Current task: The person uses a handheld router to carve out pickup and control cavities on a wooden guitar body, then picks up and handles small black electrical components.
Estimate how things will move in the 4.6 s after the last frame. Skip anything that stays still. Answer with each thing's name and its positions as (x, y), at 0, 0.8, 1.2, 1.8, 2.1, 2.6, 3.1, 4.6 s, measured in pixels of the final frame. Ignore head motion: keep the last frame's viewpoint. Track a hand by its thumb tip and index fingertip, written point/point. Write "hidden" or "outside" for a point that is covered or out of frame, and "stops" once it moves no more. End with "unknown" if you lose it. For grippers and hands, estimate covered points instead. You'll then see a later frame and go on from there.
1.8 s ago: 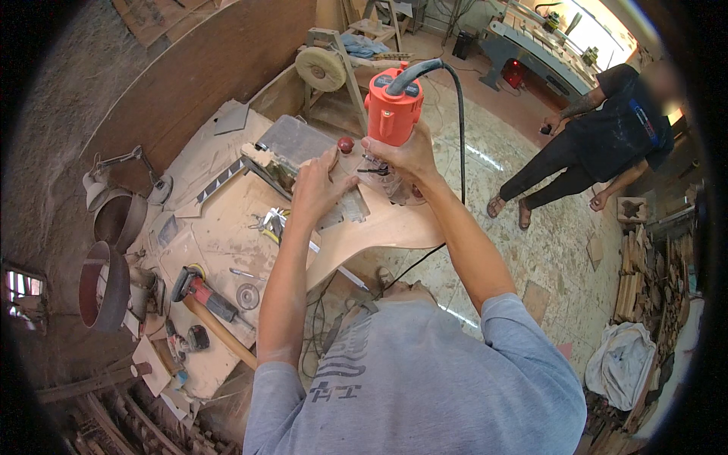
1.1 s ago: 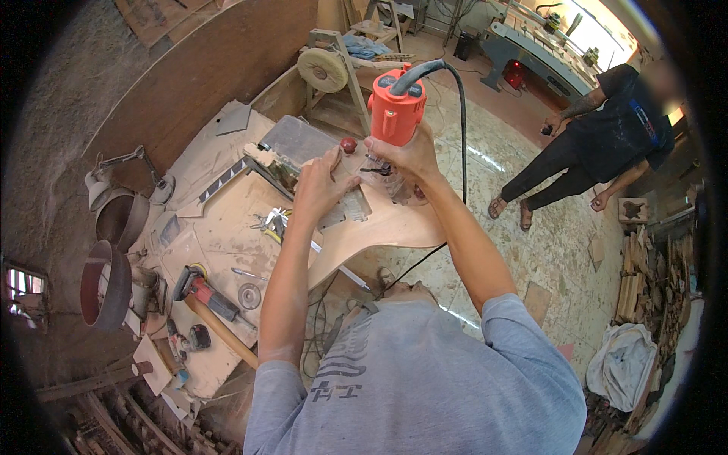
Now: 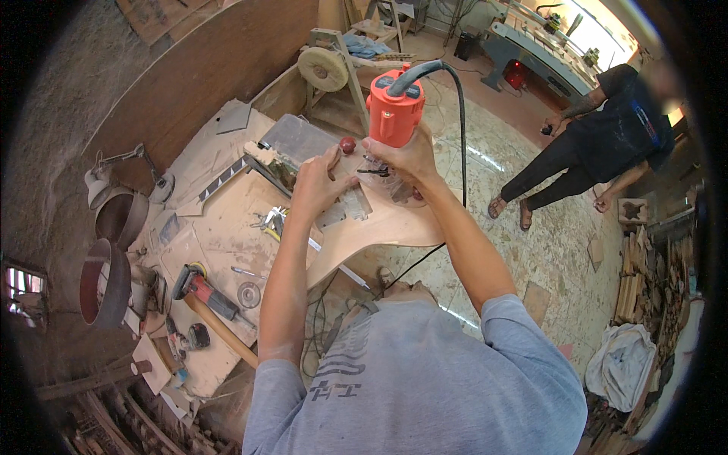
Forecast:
orange handheld router: (394, 119) (394, 119) (416, 114) (563, 154) (572, 197) (479, 264) (207, 369) (249, 225)
left hand: (357, 182)/(340, 143) (357, 183)/(335, 146) (330, 165)/(329, 139) (638, 162)/(647, 105) (668, 246)/(672, 206) (637, 239)/(626, 232) (110, 393)/(95, 385) (304, 242)/(302, 234)
right hand: (363, 147)/(379, 112) (361, 147)/(381, 110) (381, 134)/(398, 103) (472, 135)/(528, 99) (476, 167)/(525, 121) (400, 284)/(402, 209) (221, 382)/(201, 340) (360, 354)/(353, 345)

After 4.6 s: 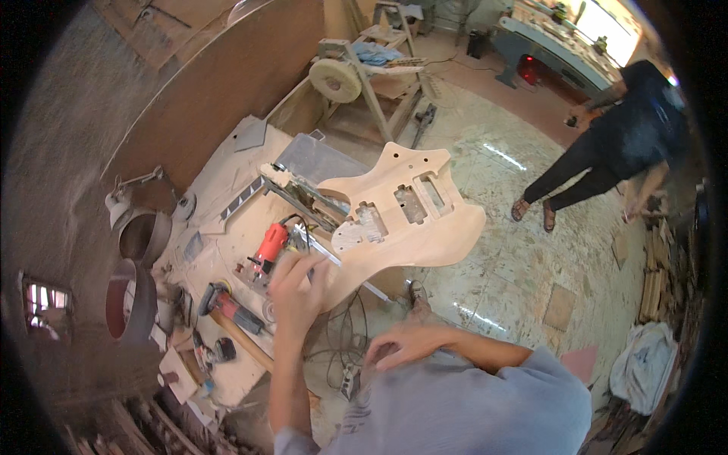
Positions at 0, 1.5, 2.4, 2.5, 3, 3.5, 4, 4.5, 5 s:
wooden guitar body: (398, 218) (387, 218) (400, 221) (396, 214) (393, 199) (388, 199) stops
black guitar pickup with wire: hidden hidden (541, 99) (541, 99) (541, 99) (541, 99) (541, 99) (450, 143) (438, 181)
left hand: (321, 268)/(318, 260) (358, 194)/(340, 175) (355, 226)/(336, 218) (352, 225)/(333, 215) (377, 216)/(369, 187) (337, 179)/(336, 164) (335, 176)/(337, 161) (382, 178)/(377, 165) (426, 191)/(430, 199)
right hand: (378, 372)/(372, 363) (423, 227)/(416, 200) (457, 215)/(462, 210) (451, 200)/(456, 194) (441, 182)/(453, 166) (486, 216)/(486, 210) (492, 194)/(497, 172) (462, 166)/(442, 135) (438, 202)/(437, 169)

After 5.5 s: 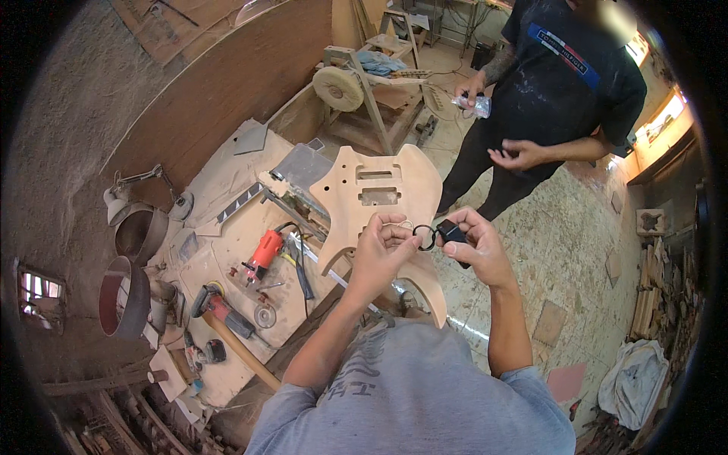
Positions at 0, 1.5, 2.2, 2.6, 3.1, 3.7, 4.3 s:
black guitar pickup with wire: (453, 237) (491, 245) (485, 241) (486, 239) (488, 255) (484, 265) (490, 268)
left hand: (416, 235)/(405, 224) (401, 243)/(392, 240) (420, 249)/(415, 246) (421, 249)/(415, 242) (432, 264)/(428, 264) (449, 272)/(450, 267) (430, 271)/(432, 277)
right hand: (443, 251)/(443, 226) (440, 264)/(440, 264) (438, 249)/(433, 253) (441, 253)/(445, 249) (448, 266)/(454, 259) (451, 256)/(454, 251) (464, 241)/(464, 240)

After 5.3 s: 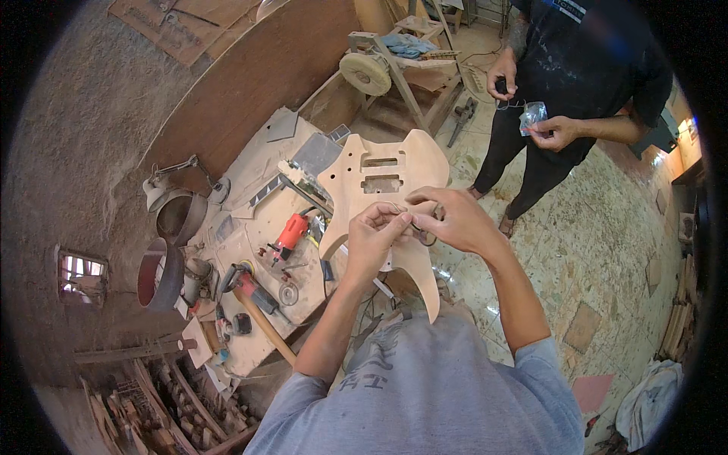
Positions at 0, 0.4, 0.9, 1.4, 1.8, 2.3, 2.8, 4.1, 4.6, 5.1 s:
black guitar pickup with wire: (430, 218) (404, 220) hidden hidden hidden hidden hidden (390, 194) (379, 192) (378, 192)
left hand: (406, 213)/(403, 212) (368, 201)/(373, 207) (331, 193)/(334, 196) (347, 197)/(346, 198) (351, 198)/(349, 198) (354, 199)/(352, 199) (361, 198)/(358, 198) (363, 240)/(368, 242) (346, 219)/(353, 208) (358, 206)/(356, 196)
right hand: (418, 209)/(418, 203) (394, 221)/(394, 220) (403, 175)/(408, 175) (397, 179)/(402, 175) (393, 176)/(399, 174) (386, 181)/(390, 181) (382, 176)/(384, 172) (392, 200)/(395, 193) (376, 191)/(373, 183) (381, 183)/(380, 181)

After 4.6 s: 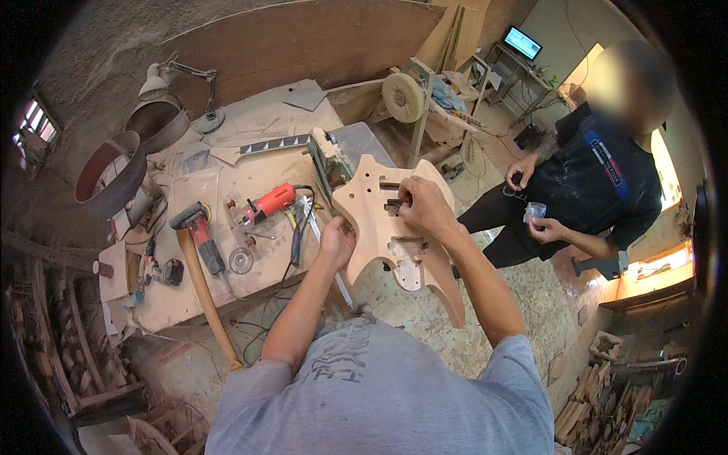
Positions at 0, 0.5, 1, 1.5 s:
left hand: (347, 213)/(355, 207) (362, 207)/(362, 198) (353, 206)/(354, 199) (323, 199)/(324, 200)
right hand: (404, 204)/(403, 196) (408, 200)/(407, 197) (382, 193)/(392, 189) (403, 223)/(409, 196)

